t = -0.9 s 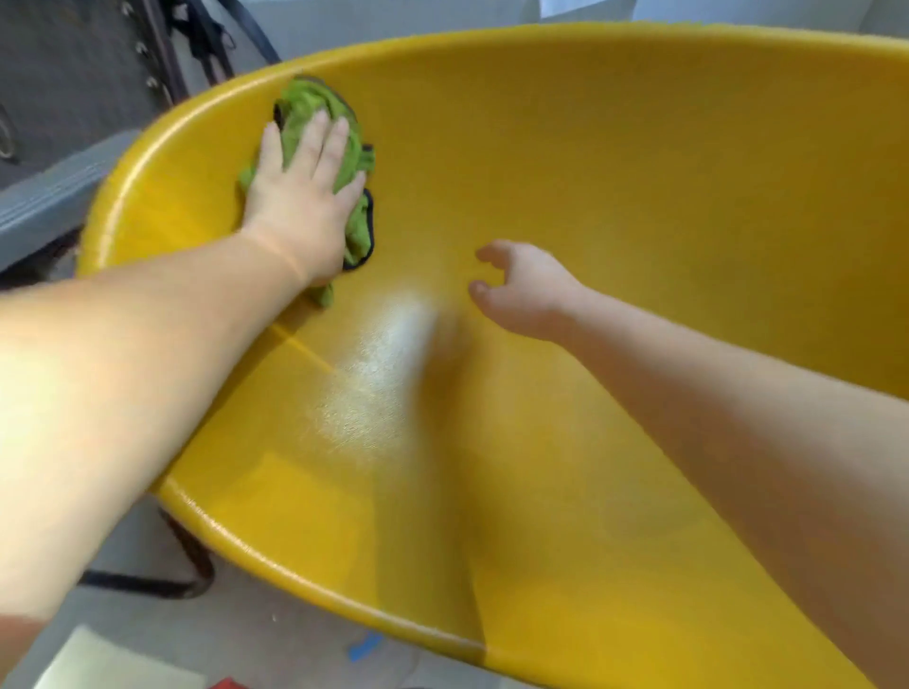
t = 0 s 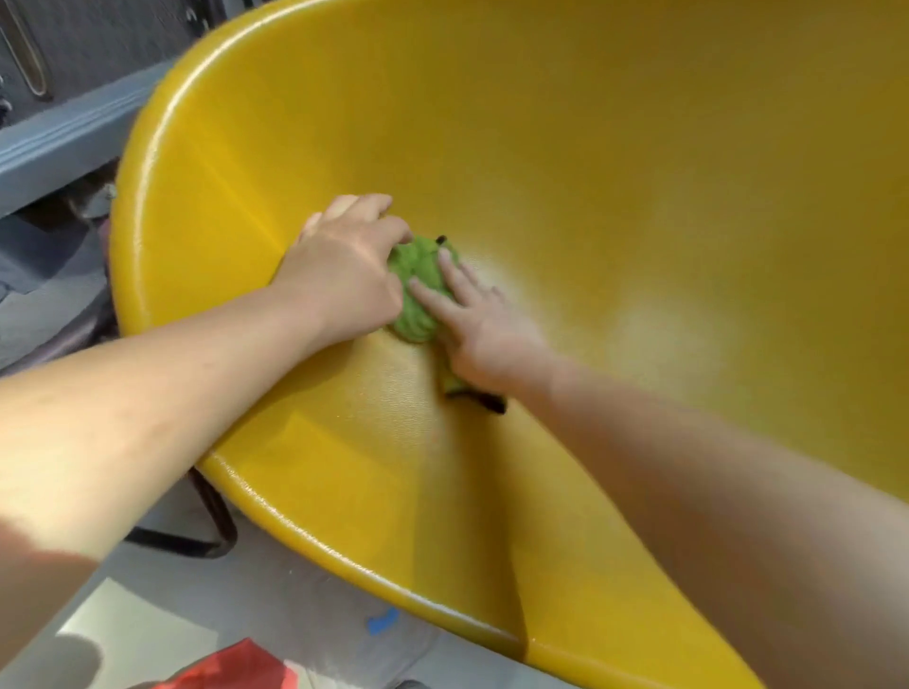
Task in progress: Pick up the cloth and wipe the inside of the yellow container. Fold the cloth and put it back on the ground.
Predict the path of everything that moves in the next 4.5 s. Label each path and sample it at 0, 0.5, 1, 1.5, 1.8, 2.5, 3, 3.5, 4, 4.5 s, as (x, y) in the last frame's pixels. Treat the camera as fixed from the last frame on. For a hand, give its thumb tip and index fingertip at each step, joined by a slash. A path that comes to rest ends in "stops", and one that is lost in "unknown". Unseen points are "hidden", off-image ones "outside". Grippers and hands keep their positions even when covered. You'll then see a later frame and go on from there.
green cloth with black trim: (440, 315) (829, 357) (755, 662) (778, 584) (746, 534) (814, 486) (798, 608) (702, 544) (659, 521) (665, 529)
left hand: (382, 275)/(402, 237) (605, 399)/(616, 365) (625, 596)/(630, 556) (796, 586)/(735, 501) (696, 474)/(632, 457) (693, 340)/(628, 351) (628, 599)/(603, 583) (576, 501)/(562, 466) (579, 532)/(544, 422) (565, 514)/(570, 475)
right hand: (445, 335)/(418, 282) (815, 425)/(796, 348) (767, 635)/(736, 628) (824, 564)/(791, 533) (805, 567)/(839, 551) outside outside (879, 530)/(868, 511) (755, 514)/(837, 542) (759, 503)/(756, 498)

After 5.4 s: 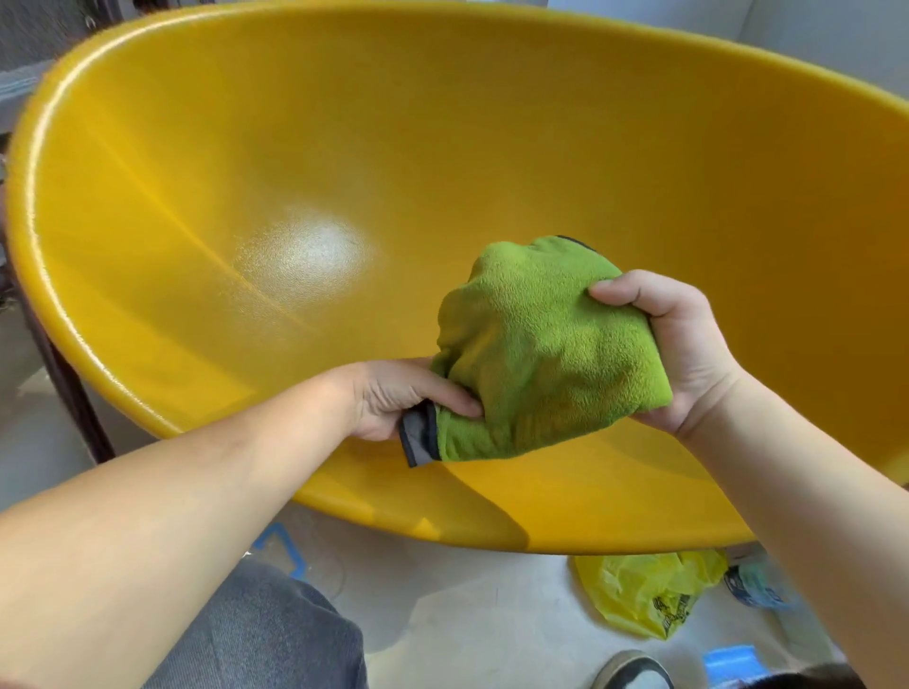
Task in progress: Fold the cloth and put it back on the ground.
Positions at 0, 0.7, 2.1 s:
green cloth with black trim: (540, 349) (504, 369) (231, 568)
left hand: (477, 426)/(503, 401) (444, 335)/(456, 329) (224, 576)/(221, 546)
right hand: (591, 295)/(539, 277) (554, 335)/(568, 337) (249, 566)/(259, 572)

